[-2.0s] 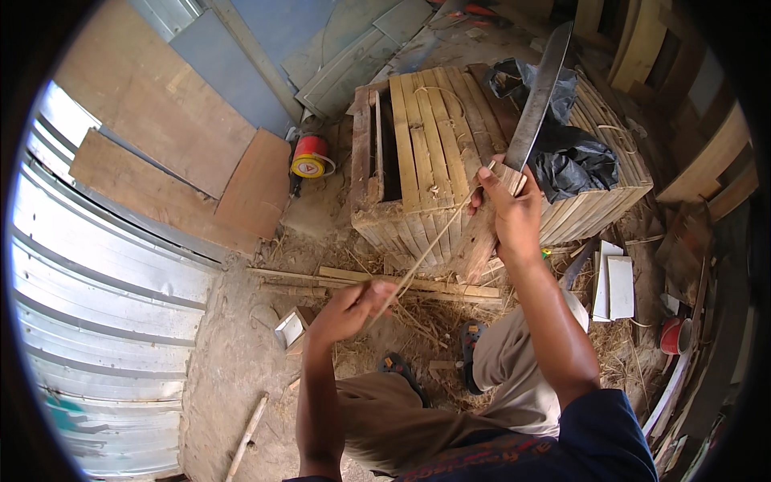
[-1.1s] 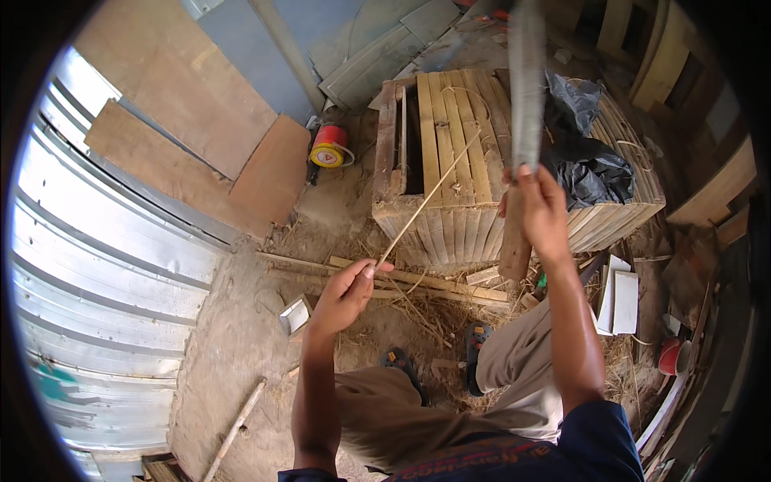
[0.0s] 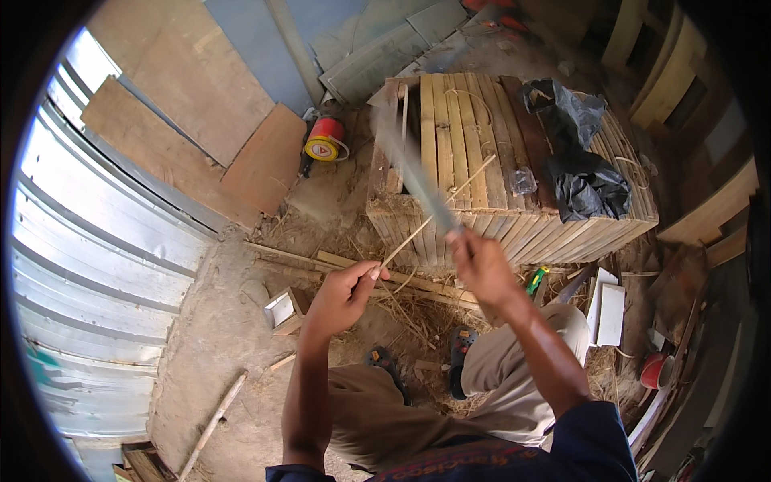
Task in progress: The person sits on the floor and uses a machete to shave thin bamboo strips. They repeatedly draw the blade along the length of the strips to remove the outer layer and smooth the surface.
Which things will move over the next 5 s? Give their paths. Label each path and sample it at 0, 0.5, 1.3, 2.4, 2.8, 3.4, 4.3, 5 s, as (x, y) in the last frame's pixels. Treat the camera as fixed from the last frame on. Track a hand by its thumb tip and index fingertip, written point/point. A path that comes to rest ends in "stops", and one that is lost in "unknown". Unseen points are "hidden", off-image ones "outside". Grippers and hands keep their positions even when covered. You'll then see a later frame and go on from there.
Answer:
machete with wooden handle: (438, 211) (444, 204) (428, 222) (395, 216) (407, 229) (373, 247) (375, 258) (413, 244)
thin bamboo strip: (434, 216) (427, 213) (385, 228) (273, 263) (259, 263) (269, 270) (270, 277) (268, 268)
left hand: (377, 270)/(383, 273) (374, 270)/(374, 280) (365, 261)/(367, 255) (276, 249)/(287, 239) (277, 232)/(294, 239) (285, 246)/(305, 265) (272, 257)/(299, 268) (266, 247)/(285, 246)
right hand: (450, 237)/(453, 255) (456, 222)/(458, 236) (435, 250)/(437, 233) (405, 255)/(405, 240) (416, 257)/(416, 254) (394, 276)/(396, 271) (405, 274)/(412, 270) (429, 267)/(436, 265)

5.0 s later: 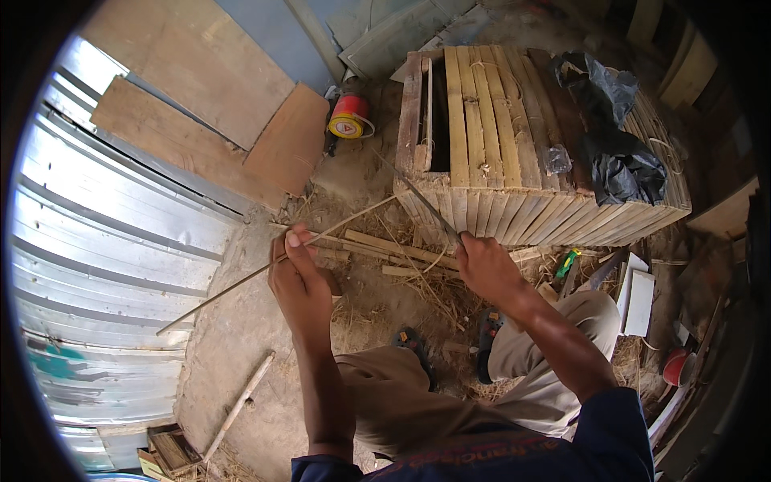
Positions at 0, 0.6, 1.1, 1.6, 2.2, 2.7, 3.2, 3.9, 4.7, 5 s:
machete with wooden handle: (443, 224) (467, 224) (465, 220) (447, 221) (371, 262) (383, 262) (396, 268) (447, 228) (400, 263) (414, 253)
thin bamboo strip: (289, 254) (281, 255) (263, 258) (260, 244) (270, 257) (271, 255) (275, 257) (272, 252) (275, 258) (274, 252)
left hand: (286, 233)/(307, 230) (282, 232)/(304, 213) (220, 278)/(238, 246) (233, 259)/(258, 239) (235, 271)/(258, 249) (234, 272)/(259, 250) (227, 276)/(253, 254) (229, 269)/(255, 245) (230, 279)/(278, 269) (233, 273)/(280, 263)
right hand: (459, 249)/(467, 247) (475, 242)/(484, 249) (468, 238)/(479, 248) (456, 243)/(456, 228) (404, 289)/(407, 274) (411, 289)/(415, 275) (418, 275)/(424, 268) (452, 248)/(461, 249) (422, 293)/(415, 259) (440, 279)/(435, 255)

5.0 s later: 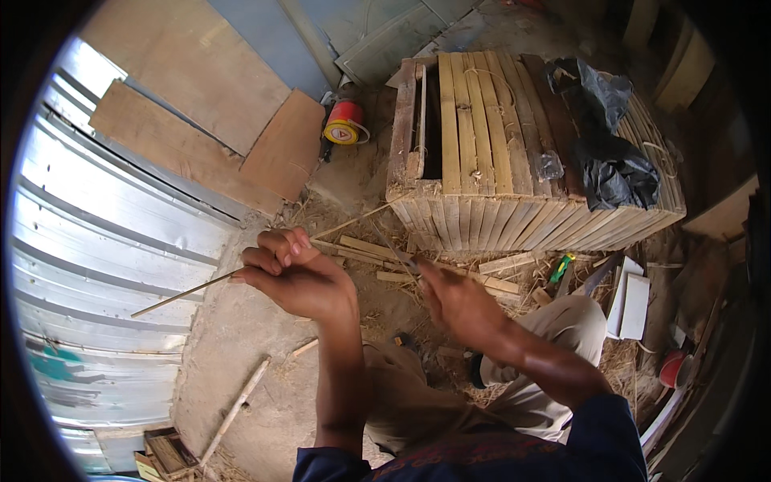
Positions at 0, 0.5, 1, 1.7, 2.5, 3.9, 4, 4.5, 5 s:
machete with wooden handle: (406, 260) (428, 248) (427, 252) (432, 256) (435, 255) (525, 226) (525, 244) (520, 241) (457, 269)
thin bamboo strip: (267, 259) (258, 258) (259, 262) (266, 252) (268, 254) (339, 253) (356, 258) (343, 263) (364, 280)
left hand: (228, 279)/(273, 270) (231, 272)/(278, 269) (227, 277)/(274, 276) (221, 268)/(263, 269) (222, 268)/(254, 257) (255, 254)/(259, 254) (261, 257)/(263, 252) (238, 264)/(237, 247) (292, 246)/(292, 221)
right hand: (432, 285)/(426, 262) (433, 273)/(440, 261) (434, 281)/(440, 258) (446, 266)/(453, 254) (442, 278)/(444, 261) (525, 273)/(525, 250) (521, 289)/(522, 278) (499, 295)/(499, 263) (453, 330)/(449, 297)

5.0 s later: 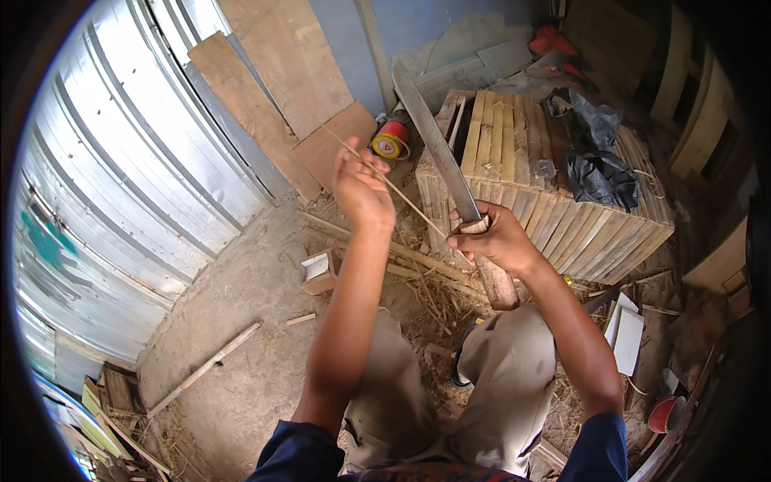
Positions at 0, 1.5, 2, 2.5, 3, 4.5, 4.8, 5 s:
machete with wooden handle: (460, 193) (453, 299) (437, 298) (447, 295) (449, 292) (477, 257) (524, 212) (516, 188)
thin bamboo strip: (392, 187) (467, 221) (446, 254) (460, 233) (481, 220) (437, 264) (442, 205) (443, 192)
left hand: (349, 153)/(353, 139) (437, 304)/(443, 285) (425, 311)/(432, 298) (431, 313)/(440, 304) (446, 310)/(451, 298) (420, 331)/(434, 327) (425, 304)/(438, 299) (430, 294)/(440, 284)
right hand: (451, 244)/(452, 220) (502, 305)/(502, 285) (501, 305)/(496, 288) (509, 307)/(504, 288) (512, 308)/(510, 292) (510, 289)/(521, 272) (515, 249)/(524, 251) (504, 222)/(515, 223)

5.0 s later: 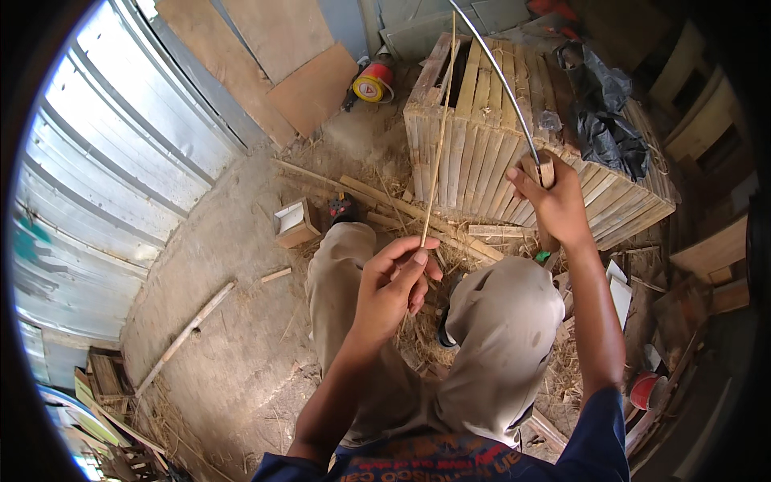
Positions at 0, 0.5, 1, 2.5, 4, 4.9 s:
machete with wooden handle: (526, 135) (488, 69) (506, 91) (423, 179) (414, 179) (441, 127)
thin bamboo strip: (442, 130) (479, 77) (426, 81) (437, 96) (446, 113) (467, 108)
left hand: (424, 251)/(435, 240) (449, 173)/(457, 165) (410, 172)/(414, 150) (417, 200)/(421, 177) (415, 200)/(424, 183) (431, 204)/(440, 176)
right hand: (511, 171)/(522, 174) (467, 106)/(469, 108) (494, 126)/(495, 129) (465, 194)/(476, 183) (453, 187)/(470, 170) (481, 151)/(493, 142)

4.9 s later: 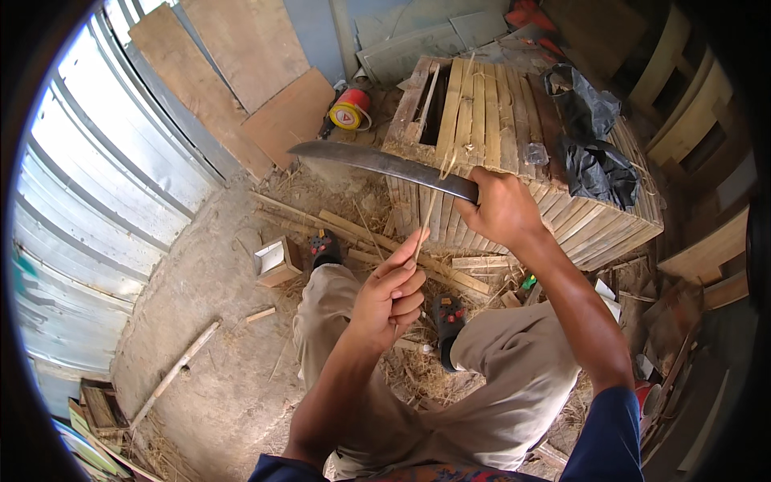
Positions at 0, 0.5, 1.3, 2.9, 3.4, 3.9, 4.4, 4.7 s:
machete with wooden handle: (422, 175) (421, 200) (403, 232) (443, 196) (418, 219) (444, 195) (488, 170) (497, 163)
thin bamboo strip: (449, 157) (430, 152) (421, 154) (367, 197) (285, 215) (304, 232) (337, 222) (348, 218)
left hand: (412, 266)/(421, 231) (402, 267)/(409, 234) (399, 269)/(401, 238) (379, 244)/(392, 227) (357, 239)/(363, 223) (300, 236)/(307, 221) (269, 239)/(275, 227) (289, 233)/(296, 224)
right hand: (464, 200)/(477, 188) (467, 225)/(474, 214) (447, 239)/(453, 222) (458, 223)/(476, 225) (413, 247)/(420, 253) (448, 224)/(458, 219) (473, 205)/(479, 202) (480, 199)/(484, 194)

